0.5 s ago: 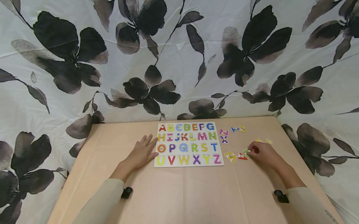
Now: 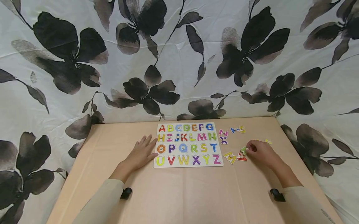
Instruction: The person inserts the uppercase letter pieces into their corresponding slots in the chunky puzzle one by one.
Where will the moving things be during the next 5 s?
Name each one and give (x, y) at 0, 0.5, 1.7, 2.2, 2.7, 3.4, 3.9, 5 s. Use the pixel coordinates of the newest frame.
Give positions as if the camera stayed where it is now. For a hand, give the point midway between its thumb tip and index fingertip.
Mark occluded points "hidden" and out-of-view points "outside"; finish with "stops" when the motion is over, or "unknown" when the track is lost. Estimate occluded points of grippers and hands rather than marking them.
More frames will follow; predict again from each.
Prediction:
green letter R piece: (244, 151) (226, 146) (193, 147) stops
yellow letter S piece: (242, 129) (242, 129) (242, 129) (242, 129) (242, 129) (242, 129) (242, 127) (235, 133)
right hand: (247, 151) (228, 147) (191, 148) (192, 148) (210, 142) (238, 127) (242, 129) (237, 133)

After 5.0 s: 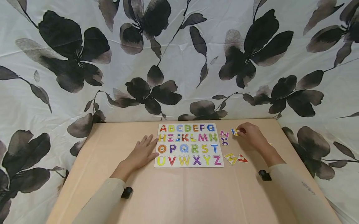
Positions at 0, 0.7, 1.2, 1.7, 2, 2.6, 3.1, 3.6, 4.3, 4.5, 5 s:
yellow letter S piece: (236, 133) (213, 146) (205, 148) stops
blue letter T piece: (233, 132) (233, 132) (233, 132) (233, 132) (233, 132) (234, 130) (234, 131) (234, 131) (228, 134) (225, 137) (215, 145)
right hand: (237, 133) (212, 145) (204, 149) (203, 149) (210, 143) (228, 131) (234, 131) (235, 131) (230, 136) (226, 139) (216, 146)

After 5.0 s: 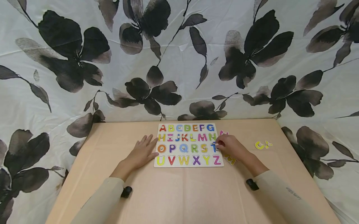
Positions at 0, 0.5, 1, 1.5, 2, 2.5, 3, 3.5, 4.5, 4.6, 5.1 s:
yellow letter U piece: (259, 145) (259, 145) (259, 145) (259, 145) (259, 145) (258, 145) (253, 144) (232, 142) (179, 153) (175, 154) (161, 160)
right hand: (215, 146) (212, 149) (215, 147) (236, 141) (253, 143) (260, 147) (256, 145) (233, 144) (178, 154) (174, 155) (162, 160)

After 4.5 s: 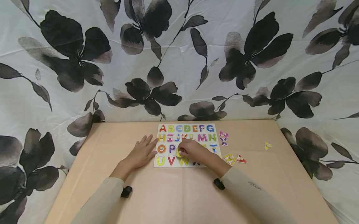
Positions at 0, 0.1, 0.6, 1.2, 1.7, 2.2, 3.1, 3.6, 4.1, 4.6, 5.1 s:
yellow letter U piece: (179, 153) (176, 155) (161, 160) stops
red letter V piece: (241, 159) (241, 159) (241, 159) (241, 159) (241, 159) (241, 159) (241, 157) (240, 158) (234, 154) (212, 153) (189, 154)
right hand: (178, 154) (174, 156) (162, 160) (157, 161) (165, 156) (193, 146) (237, 159) (240, 161) (233, 156) (211, 155) (188, 156)

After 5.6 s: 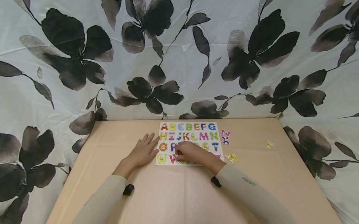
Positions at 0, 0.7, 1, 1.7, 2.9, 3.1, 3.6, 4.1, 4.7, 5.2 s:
red letter V piece: (176, 157) (171, 162) (169, 165) stops
yellow letter W piece: (232, 158) (232, 158) (232, 158) hidden (229, 168) (227, 165) (211, 162) (192, 165) (181, 166) (179, 166)
right hand: (175, 159) (169, 163) (173, 161) (203, 157) (231, 167) (230, 165) (213, 162) (195, 166) (183, 167) (179, 168)

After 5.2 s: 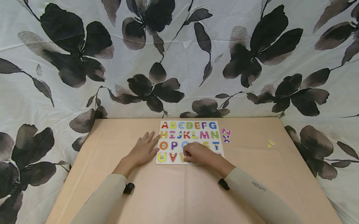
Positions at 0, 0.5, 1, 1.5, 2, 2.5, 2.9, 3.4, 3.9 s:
purple letter X piece: (227, 139) (227, 139) (227, 139) (227, 139) (226, 143) (226, 144) (225, 146) (215, 155) (203, 155)
right hand: (184, 160) (194, 156) (214, 153) (226, 147) (227, 143) (227, 144) (225, 147) (215, 156) (204, 157)

